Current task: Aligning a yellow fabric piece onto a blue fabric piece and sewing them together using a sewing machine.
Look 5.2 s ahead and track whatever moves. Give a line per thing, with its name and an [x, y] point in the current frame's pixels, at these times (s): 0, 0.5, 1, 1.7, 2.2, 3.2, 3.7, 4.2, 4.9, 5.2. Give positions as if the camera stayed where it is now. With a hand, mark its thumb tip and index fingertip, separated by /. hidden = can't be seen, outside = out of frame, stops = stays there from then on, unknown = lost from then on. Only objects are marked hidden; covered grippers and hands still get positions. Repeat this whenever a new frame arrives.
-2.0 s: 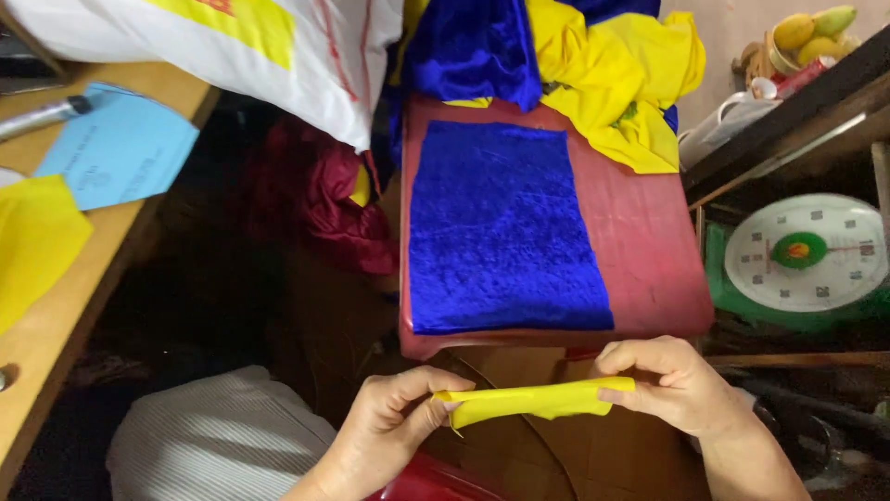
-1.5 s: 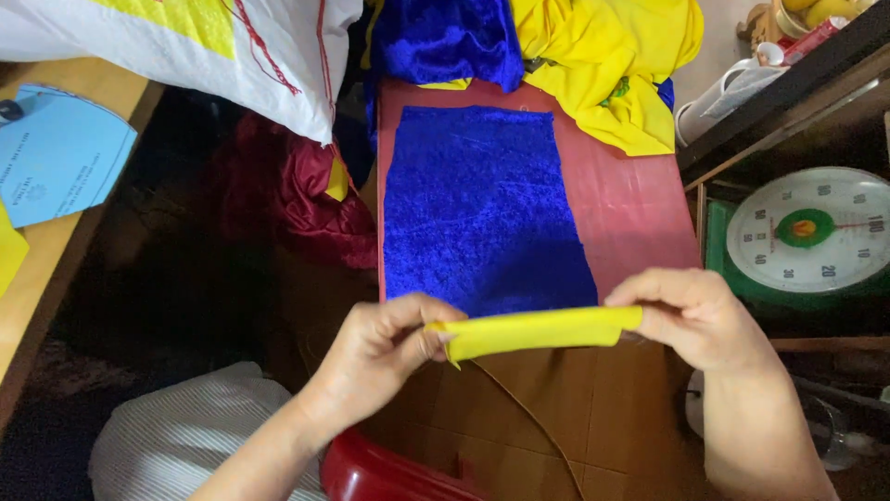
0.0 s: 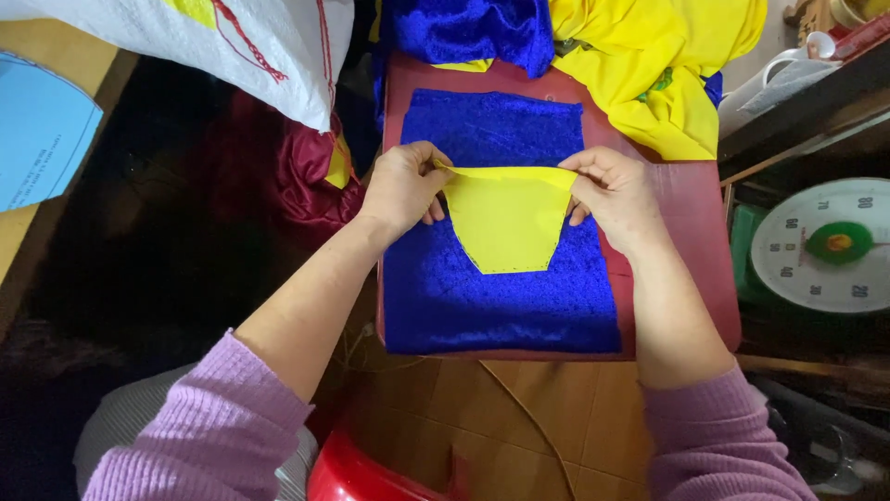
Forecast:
left hand: [444, 173]/[453, 171] [472, 262]/[469, 258] [481, 271]/[473, 268] [486, 270]/[476, 269] [477, 271]/[468, 267] [517, 282]/[511, 276] [518, 277]/[510, 276] [516, 282]/[507, 277] [435, 268]/[438, 262] [457, 280]/[465, 272]
right hand: [573, 180]/[561, 165] [572, 179]/[557, 160] [572, 181]/[556, 160] [570, 184]/[555, 163] [569, 185]/[554, 165] [570, 188]/[555, 168] [570, 189]/[556, 167] [566, 182]/[567, 145] [529, 272]/[525, 267] [526, 269]/[530, 271]

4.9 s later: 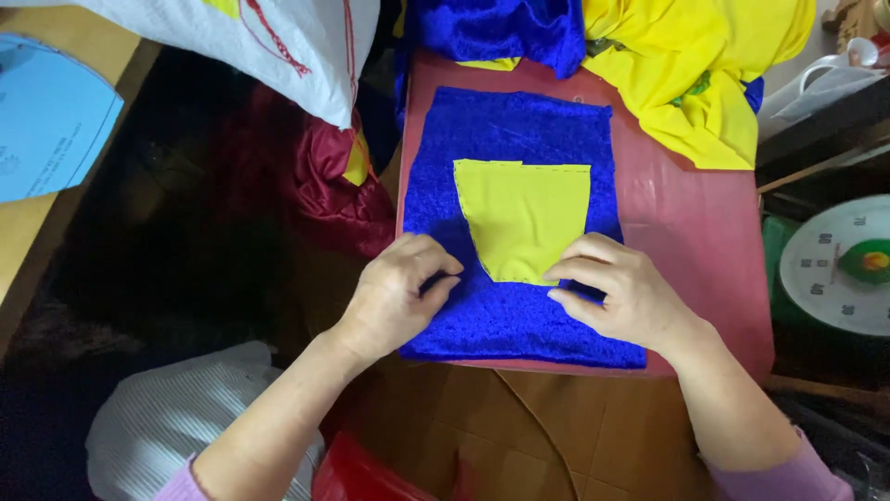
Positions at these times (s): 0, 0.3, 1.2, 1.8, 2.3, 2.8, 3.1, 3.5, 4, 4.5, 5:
small yellow fabric piece: [523, 220] [524, 215] [527, 208] [522, 216] [519, 214] [511, 215] [509, 213] [504, 210] [509, 216] stops
left hand: [456, 277]/[460, 272] [478, 291]/[487, 283] [530, 346]/[534, 258] [530, 348]/[526, 260] [494, 254]/[494, 246] [453, 99]/[439, 90] [462, 238]/[468, 244] [484, 323]/[494, 261] [484, 299]/[482, 260] [474, 186]/[468, 186] [469, 183]/[467, 165]
right hand: [554, 286]/[550, 280] [551, 283]/[555, 284] [559, 256]/[544, 207] [483, 170]/[490, 165] [479, 172]/[482, 159] [482, 169]/[494, 160] [477, 156]/[480, 147] [478, 159]/[478, 143] [472, 164]/[480, 159] [477, 163]/[485, 156] [473, 159]/[485, 153]

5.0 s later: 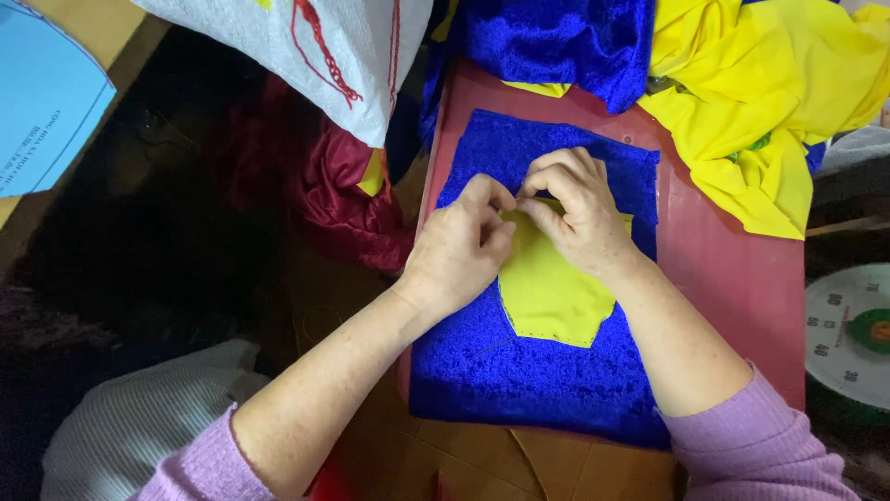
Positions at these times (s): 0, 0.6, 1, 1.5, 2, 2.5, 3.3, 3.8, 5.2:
small yellow fabric piece: [555, 283] [559, 279] [556, 280] [574, 271] [580, 281] [577, 273] [577, 273] [582, 283] [570, 272]
blue velvet rectangle: [545, 281] [545, 281] [545, 281] [545, 281] [552, 291] [549, 298] [557, 280] [562, 291] [562, 291]
left hand: [507, 229]/[507, 208] [514, 253]/[509, 193] [489, 253]/[494, 198] [530, 351]/[550, 307] [543, 251]/[521, 199] [492, 197]/[498, 171] [474, 201]/[486, 187] [517, 336]/[516, 326] [529, 334]/[515, 324]
right hand: [512, 201]/[526, 196] [517, 199]/[527, 195] [510, 204]/[518, 191] [544, 179]/[545, 162] [537, 189]/[531, 186] [571, 157]/[567, 144] [598, 144]/[600, 121] [602, 369]/[607, 361] [601, 347]/[609, 342]

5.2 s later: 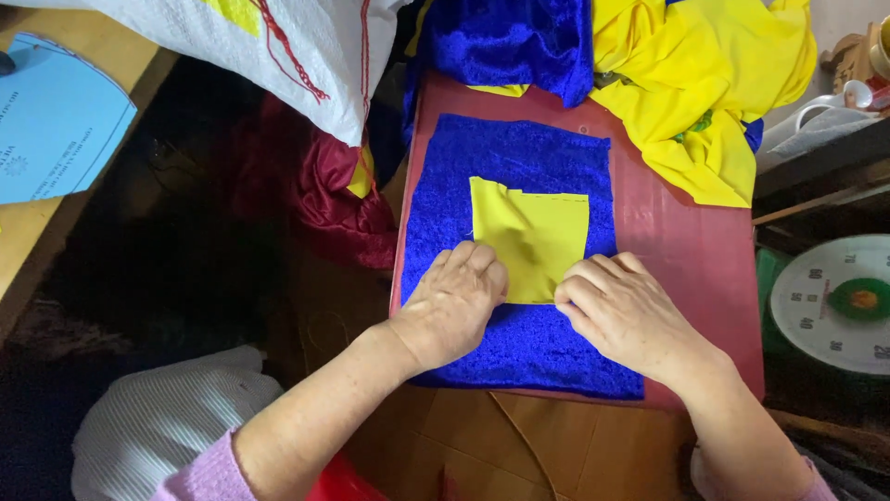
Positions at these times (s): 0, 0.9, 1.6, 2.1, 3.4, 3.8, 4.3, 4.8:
left hand: [502, 304]/[489, 296] [463, 229]/[454, 217] [500, 276]/[511, 260] [496, 302]/[511, 254] [486, 294]/[497, 245] [462, 217]/[453, 204] [456, 191]/[471, 183] [486, 320]/[517, 270]
right hand: [564, 309]/[571, 304] [565, 250]/[568, 248] [586, 216]/[593, 210] [592, 227]/[593, 214] [581, 236]/[577, 216] [581, 226]/[583, 212] [568, 254]/[565, 231] [570, 246]/[569, 221]

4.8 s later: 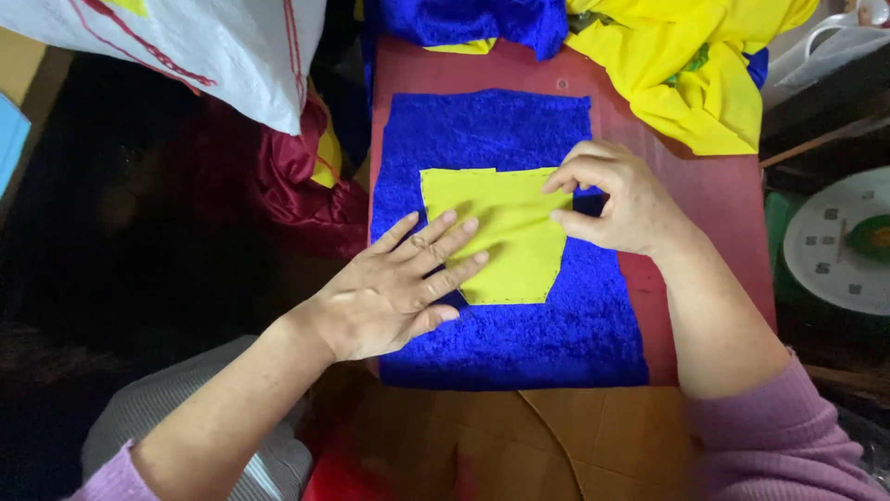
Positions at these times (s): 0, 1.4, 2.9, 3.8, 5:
left hand: [460, 314]/[488, 256] [468, 313]/[459, 308] [541, 276]/[551, 211] [461, 307]/[461, 302] [511, 375]/[522, 351]
right hand: [550, 219]/[546, 192] [554, 171]/[516, 145] [592, 149]/[573, 128] [551, 186]/[545, 144] [545, 194]/[524, 157]

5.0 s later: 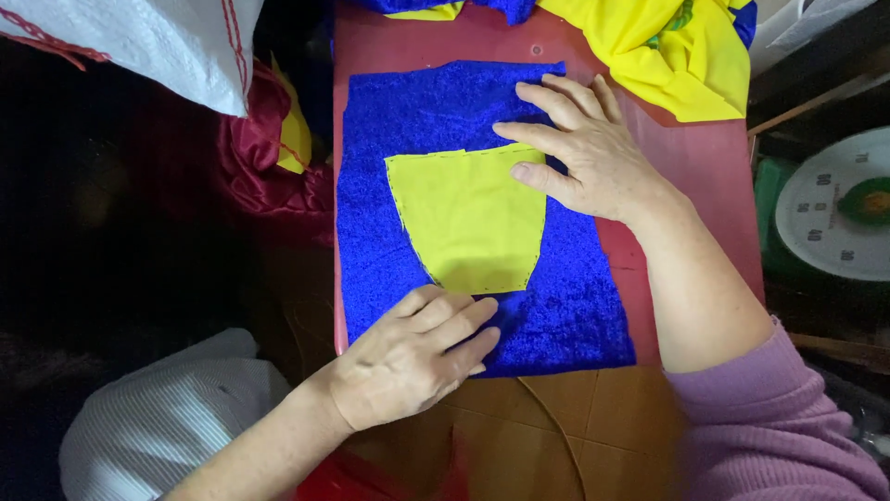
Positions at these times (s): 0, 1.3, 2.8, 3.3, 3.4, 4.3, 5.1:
small yellow fabric piece: [470, 218] [472, 200] [473, 215] [471, 217] [471, 217] [465, 211] [477, 208]
left hand: [485, 362]/[496, 337] [505, 259]/[498, 270] [481, 301]/[491, 286] [411, 314]/[424, 272] [410, 317]/[426, 277] [370, 185]/[376, 151] [365, 185]/[375, 145]
right hand: [519, 170]/[496, 131] [518, 171]/[497, 130] [518, 171]/[497, 131] [519, 158]/[518, 145] [517, 185]/[526, 184] [441, 301]/[445, 302] [452, 295]/[464, 298]

